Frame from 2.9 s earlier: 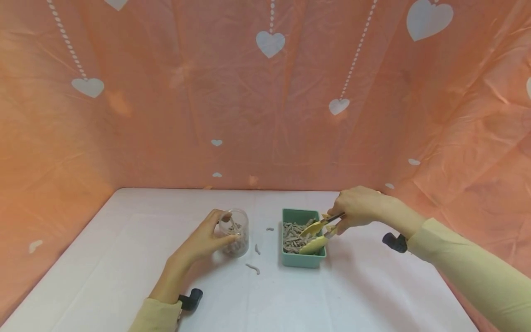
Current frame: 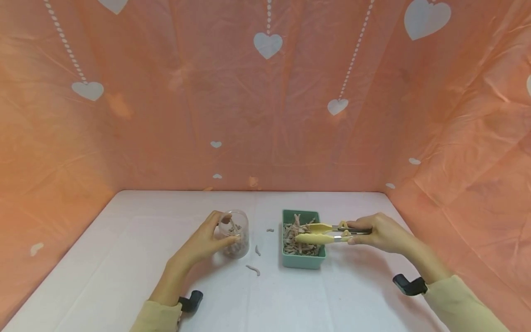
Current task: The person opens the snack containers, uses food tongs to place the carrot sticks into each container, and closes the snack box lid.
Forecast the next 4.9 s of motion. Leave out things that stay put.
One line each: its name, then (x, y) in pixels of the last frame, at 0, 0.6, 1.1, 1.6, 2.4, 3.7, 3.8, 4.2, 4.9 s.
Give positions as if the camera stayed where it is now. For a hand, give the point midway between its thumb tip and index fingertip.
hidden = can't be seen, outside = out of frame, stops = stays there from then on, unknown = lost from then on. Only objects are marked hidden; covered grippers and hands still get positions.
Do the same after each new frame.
yellow-tipped food tongs: (339, 233) (341, 230) (341, 226) (336, 220) (317, 208) (270, 208) (268, 210) stops
bunch of brownish snack sticks: (297, 231) (299, 227) (298, 221) (295, 214) (274, 204) (229, 211) (229, 212) (228, 214) (233, 231)
right hand: (343, 235) (346, 232) (347, 228) (343, 223) (323, 210) (275, 208) stops

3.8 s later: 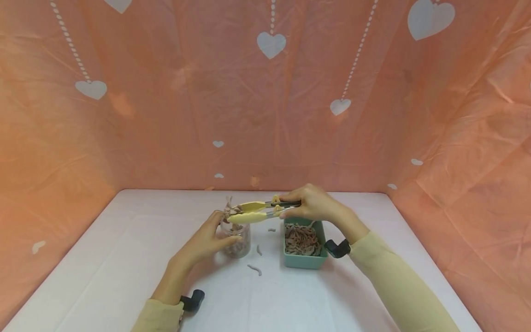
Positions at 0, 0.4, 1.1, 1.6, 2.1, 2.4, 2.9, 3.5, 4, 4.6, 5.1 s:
yellow-tipped food tongs: (270, 209) (269, 211) (271, 212) (278, 208) (316, 196) (342, 196) (365, 206) (365, 223) (365, 233) (365, 238) (367, 239)
bunch of brownish snack sticks: (231, 211) (230, 214) (235, 230) (235, 230) hidden hidden hidden hidden hidden hidden hidden
right hand: (276, 209) (274, 211) (276, 211) (284, 208) (319, 201) (341, 202) (361, 216) (366, 227) (366, 236) (366, 243) (361, 222)

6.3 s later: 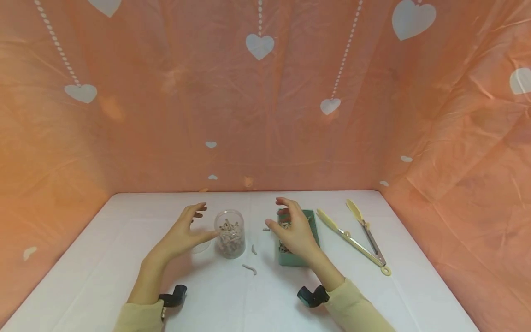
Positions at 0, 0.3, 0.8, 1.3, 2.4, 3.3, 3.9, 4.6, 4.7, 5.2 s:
clear round jar lid: (198, 241) (198, 241) (197, 240) (198, 239) (202, 214) (228, 219) stops
left hand: (207, 218) (195, 218) (194, 237) (197, 242) (207, 214) (227, 222) (227, 223) (223, 220) stops
right hand: (268, 210) (251, 215) (233, 228) (233, 233) unknown

